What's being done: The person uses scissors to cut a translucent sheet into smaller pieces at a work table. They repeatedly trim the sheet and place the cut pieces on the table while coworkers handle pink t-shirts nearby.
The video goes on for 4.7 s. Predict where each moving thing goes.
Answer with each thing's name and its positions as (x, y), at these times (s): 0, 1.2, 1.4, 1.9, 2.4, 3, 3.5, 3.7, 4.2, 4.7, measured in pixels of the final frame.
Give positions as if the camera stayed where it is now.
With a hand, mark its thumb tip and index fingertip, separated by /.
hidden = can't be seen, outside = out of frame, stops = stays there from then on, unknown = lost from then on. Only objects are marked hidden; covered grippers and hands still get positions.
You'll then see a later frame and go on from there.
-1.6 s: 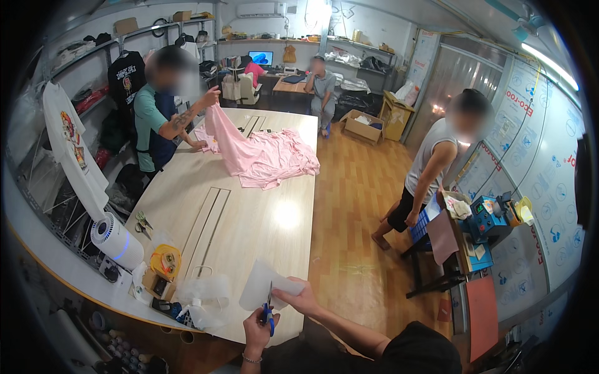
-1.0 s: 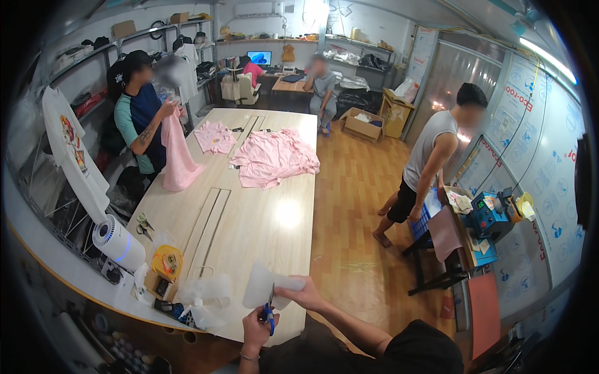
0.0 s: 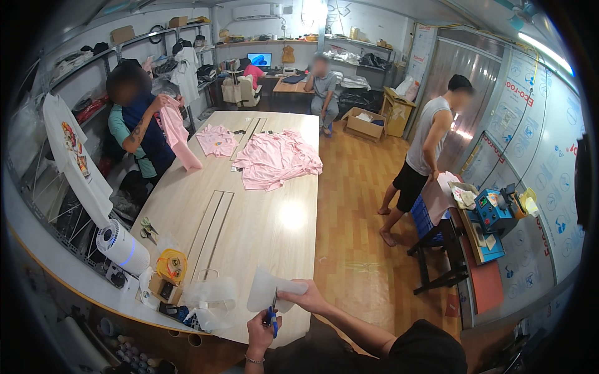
translucent white sheet: (273, 291) (269, 294) (271, 289) (266, 293) (268, 293) (266, 296) (268, 294) (275, 281) (283, 278) (284, 287)
left hand: (280, 318)/(275, 313) (281, 318)/(274, 312) (280, 314)/(275, 309) (276, 315)/(271, 311) (279, 315)/(274, 311) (277, 316)/(273, 311) (280, 316)/(275, 312) (282, 320)/(272, 316) (271, 329)/(262, 328) (272, 328)/(264, 323)
right hand: (280, 294)/(280, 293) (277, 296)/(278, 296) (276, 293)/(276, 290) (270, 296)/(271, 294) (274, 295)/(273, 293) (271, 297)/(272, 295) (275, 296)/(276, 295) (283, 285)/(282, 282) (292, 274)/(292, 269) (293, 281)/(293, 275)

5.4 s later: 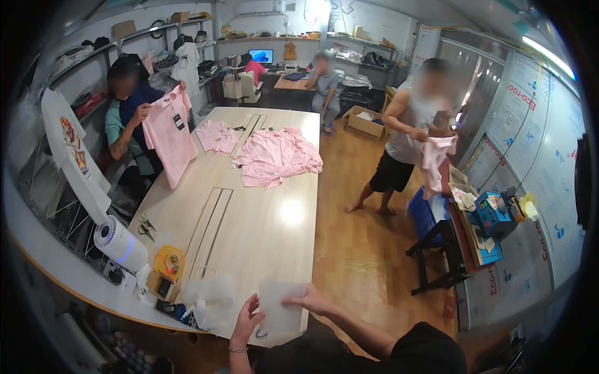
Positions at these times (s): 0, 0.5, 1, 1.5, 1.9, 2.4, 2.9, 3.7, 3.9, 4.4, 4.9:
translucent white sheet: (282, 306) (271, 308) (278, 311) (288, 310) (276, 314) (285, 307) (279, 301) (279, 307) (284, 313) (287, 288) (273, 298)
left hand: (263, 307)/(261, 298) (270, 309)/(264, 301) (271, 312)/(264, 309) (279, 312)/(272, 307) (273, 314)/(267, 307) (284, 320)/(275, 307) (281, 312)/(278, 302) (278, 318)/(286, 308) (280, 326)/(292, 312) (284, 307)/(277, 296) (270, 311)/(269, 300)
right hand: (285, 301)/(283, 297) (275, 307)/(272, 296) (275, 309)/(275, 301) (285, 307)/(282, 302) (278, 308)/(276, 301) (287, 303)/(288, 291) (284, 301)/(283, 290) (281, 308)/(277, 297) (283, 314)/(271, 305) (283, 292)/(287, 274) (272, 294)/(270, 278)

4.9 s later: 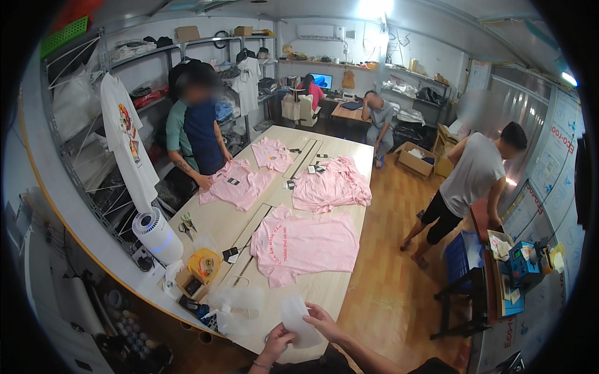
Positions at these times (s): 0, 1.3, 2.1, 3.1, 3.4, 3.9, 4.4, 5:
right hand: (302, 317)/(303, 302) (300, 328)/(301, 313) stops

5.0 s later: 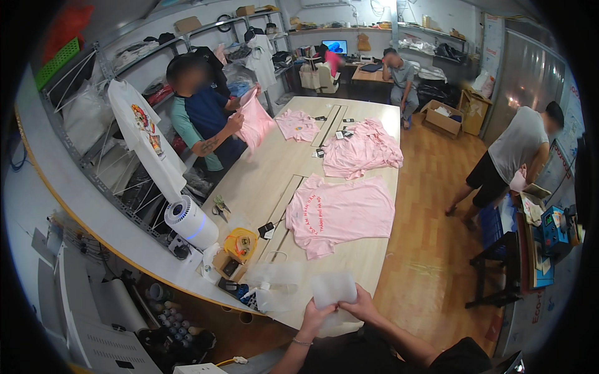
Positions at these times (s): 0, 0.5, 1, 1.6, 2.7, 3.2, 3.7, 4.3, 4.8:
left hand: (335, 304)/(331, 295) (336, 303)/(332, 294) (337, 304)/(333, 295) (338, 307)/(333, 293) (326, 310)/(319, 295) (347, 298)/(341, 285) (336, 305)/(329, 292) (340, 304)/(334, 294) (340, 312)/(334, 299)
right hand: (339, 302)/(343, 286) (341, 302)/(343, 288) (340, 304)/(343, 287) (341, 301)/(344, 286) (331, 310)/(331, 290) (349, 299)/(353, 283) (339, 304)/(339, 290) (345, 303)/(344, 292) (343, 309)/(343, 295)

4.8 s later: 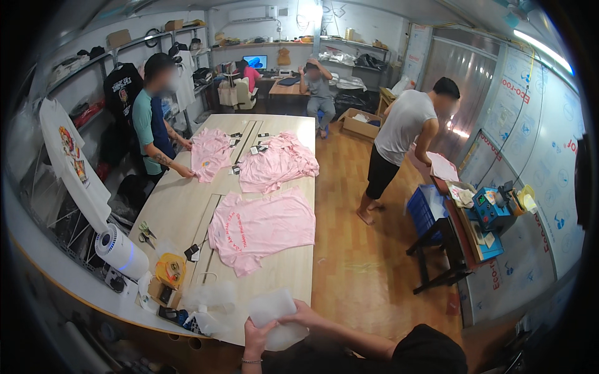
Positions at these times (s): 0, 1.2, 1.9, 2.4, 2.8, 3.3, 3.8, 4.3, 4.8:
translucent white sheet: (277, 316) (268, 303) (272, 308) (271, 311) (266, 310) (267, 307) (266, 314) (280, 317) (289, 305)
left hand: (277, 321)/(268, 310) (261, 314)/(256, 307) (287, 321)/(272, 310) (256, 314)/(257, 314) (230, 315)/(234, 314) (224, 315)/(229, 314) (227, 313)/(230, 315) (254, 322)/(257, 320) (284, 313)/(280, 309)
right hand: (280, 318)/(277, 305) (276, 305)/(272, 294) (267, 317)/(269, 296) (284, 302)/(277, 294) (302, 287)/(284, 289) (313, 279)/(295, 286) (292, 299)/(287, 294) (296, 301)/(296, 296) (290, 301)/(291, 296)

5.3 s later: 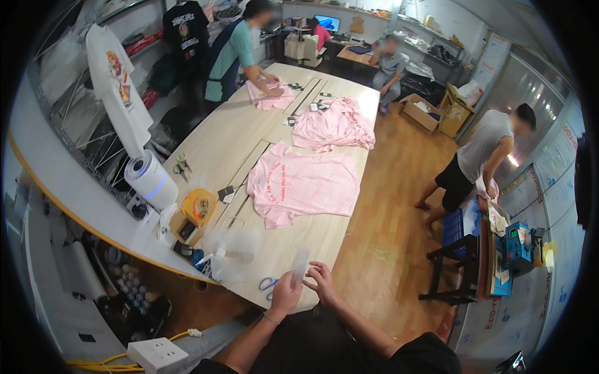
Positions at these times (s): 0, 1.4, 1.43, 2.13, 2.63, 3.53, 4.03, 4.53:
translucent white sheet: (299, 266) (301, 288) (301, 289) (302, 286) (296, 286) (300, 288) (298, 286) (307, 280)
left hand: (299, 282)/(297, 274) (291, 286)/(295, 279) (291, 286)/(295, 279) (289, 276)/(298, 274) (285, 275)/(289, 271) (290, 278)/(298, 271) (290, 275)/(292, 265) (305, 282)/(295, 265)
right hand: (310, 271)/(311, 264) (304, 284)/(302, 274) (304, 284)/(302, 275) (304, 280)/(301, 272) (300, 281)/(306, 267) (305, 270)/(295, 263) (306, 268)/(300, 266) (307, 266)/(308, 261)

